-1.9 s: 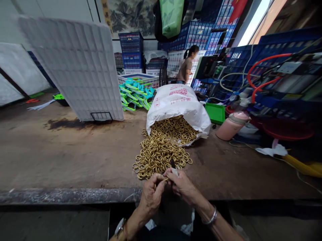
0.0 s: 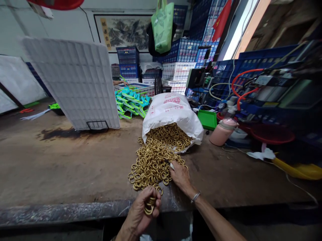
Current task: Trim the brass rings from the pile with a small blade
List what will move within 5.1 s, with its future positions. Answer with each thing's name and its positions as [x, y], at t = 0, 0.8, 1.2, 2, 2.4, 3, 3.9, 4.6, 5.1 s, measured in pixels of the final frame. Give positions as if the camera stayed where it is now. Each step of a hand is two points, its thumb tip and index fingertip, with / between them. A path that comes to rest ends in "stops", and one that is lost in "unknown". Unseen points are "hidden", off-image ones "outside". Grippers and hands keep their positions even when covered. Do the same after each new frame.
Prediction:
small blade with white-wrapped handle: [172, 166] [165, 180] [167, 181] [175, 173] [161, 166] [172, 178] [173, 202] [171, 209] [169, 196]
bunch of brass rings: [150, 204] [151, 189] [153, 201] [169, 228] hidden hidden hidden hidden hidden
bunch of brass rings: hidden hidden hidden hidden hidden hidden [164, 209] [163, 206] [165, 216]
left hand: [152, 188]/[154, 194] [157, 184]/[157, 191] [154, 185]/[156, 192] [167, 225]/[167, 232] unknown
right hand: [172, 167]/[171, 168] [158, 179]/[162, 185] [161, 180]/[162, 187] [176, 176]/[173, 177] [165, 168]/[164, 169] [167, 178]/[166, 182] [167, 202]/[170, 212] [169, 209]/[167, 214] [175, 202]/[169, 200]

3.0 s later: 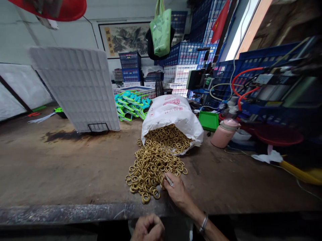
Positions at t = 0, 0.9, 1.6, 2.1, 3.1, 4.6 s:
small blade with white-wrapped handle: [169, 180] [170, 206] [167, 213] [167, 200] [159, 194] [159, 206]
bunch of brass rings: hidden [160, 212] [158, 209] [159, 220] [141, 222] hidden
left hand: [162, 219]/[162, 223] [164, 214]/[165, 221] [159, 209]/[158, 216] [159, 220]/[158, 229] [144, 200]/[145, 207] [150, 200]/[151, 210]
right hand: [164, 180]/[163, 184] [163, 206]/[166, 216] [165, 212]/[163, 219] [173, 206]/[167, 204] [165, 197]/[160, 193] [163, 209]/[157, 210]

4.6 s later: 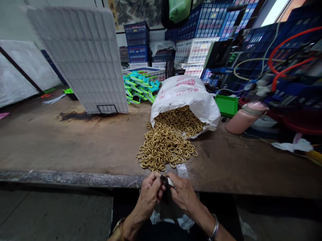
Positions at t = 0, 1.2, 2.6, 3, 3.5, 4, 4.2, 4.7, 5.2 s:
small blade with white-wrapped handle: [169, 181] [169, 169] [165, 179] [166, 164] [168, 161] [175, 169] [172, 171] [170, 174] [169, 171]
bunch of brass rings: hidden [153, 188] hidden [151, 197] [149, 190] [160, 175] [160, 177] [157, 178] [156, 181]
left hand: [162, 175]/[162, 183] [156, 174]/[157, 179] [159, 177]/[159, 186] [154, 180]/[156, 187] [152, 176]/[154, 180] [160, 171]/[161, 171] [159, 171]/[159, 176] [160, 177]/[162, 180] [159, 180]/[159, 182]
right hand: [173, 184]/[167, 183] [170, 171]/[166, 169] [171, 183]/[164, 180] [165, 166]/[165, 167] [165, 162]/[164, 164] [165, 169]/[165, 175] [162, 171]/[165, 179] [161, 173]/[165, 183] [160, 173]/[163, 180]

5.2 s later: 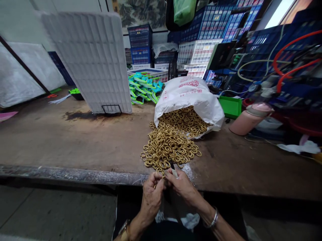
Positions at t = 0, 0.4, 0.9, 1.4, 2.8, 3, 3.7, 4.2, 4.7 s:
small blade with white-wrapped handle: [174, 170] [173, 174] [168, 181] [175, 167] [168, 165] [169, 165] [172, 170] [175, 169] [168, 177]
bunch of brass rings: [160, 179] [160, 179] [160, 186] [160, 194] [157, 186] [157, 185] [156, 177] [161, 174] [158, 173]
left hand: [164, 178]/[164, 180] [163, 177]/[164, 187] [164, 174]/[163, 181] [163, 180]/[166, 188] [161, 172]/[161, 175] [161, 170]/[160, 173] [164, 172]/[164, 178] [162, 172]/[163, 179] [164, 174]/[162, 182]
right hand: [165, 172]/[168, 179] [166, 173]/[166, 178] [174, 186]/[166, 183] [177, 170]/[173, 169] [170, 167]/[167, 166] [171, 167]/[168, 167] [166, 168]/[167, 175] [168, 169]/[168, 175] [173, 181]/[167, 178]

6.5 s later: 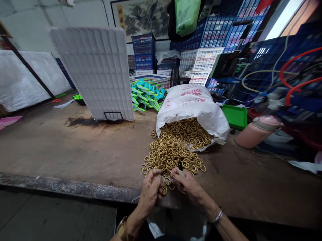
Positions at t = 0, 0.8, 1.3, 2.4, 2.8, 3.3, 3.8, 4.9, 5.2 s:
small blade with white-wrapped handle: [181, 171] [175, 176] [173, 181] [169, 176] [172, 179] [173, 179] [173, 181] [176, 184] [171, 184]
bunch of brass rings: [162, 188] [162, 183] [162, 182] [148, 191] [154, 192] [154, 186] [161, 187] [149, 194] [148, 193]
left hand: [162, 175]/[161, 173] [165, 179]/[166, 185] [162, 178]/[162, 183] [150, 177]/[154, 178] [158, 176]/[159, 180] [163, 181]/[161, 187] [162, 183]/[163, 190] [152, 179]/[155, 185] [150, 179]/[154, 180]
right hand: [171, 173]/[174, 178] [167, 175]/[170, 181] [173, 183]/[171, 186] [172, 179]/[171, 179] [170, 180]/[169, 181] [165, 176]/[168, 184] [166, 178]/[168, 185] [176, 186]/[175, 185] [172, 187]/[171, 184]

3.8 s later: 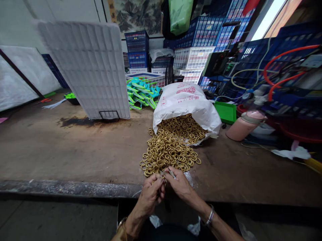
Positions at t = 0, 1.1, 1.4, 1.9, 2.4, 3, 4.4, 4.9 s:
small blade with white-wrapped handle: [172, 174] [174, 177] [170, 177] [178, 174] [173, 172] [172, 177] [162, 185] [172, 177]
bunch of brass rings: [161, 180] [150, 187] [149, 187] [153, 187] [156, 186] [156, 184] hidden hidden
left hand: [162, 176]/[163, 183] [153, 173]/[155, 178] [150, 173]/[154, 174] [156, 177]/[156, 176] [165, 182]/[167, 181] [165, 179]/[164, 186] unknown
right hand: [165, 172]/[167, 178] [174, 179]/[173, 178] [171, 180]/[170, 177] [170, 175]/[171, 178] [165, 180]/[166, 179] [165, 173]/[166, 181] [166, 187]/[162, 182] [170, 178]/[169, 182]

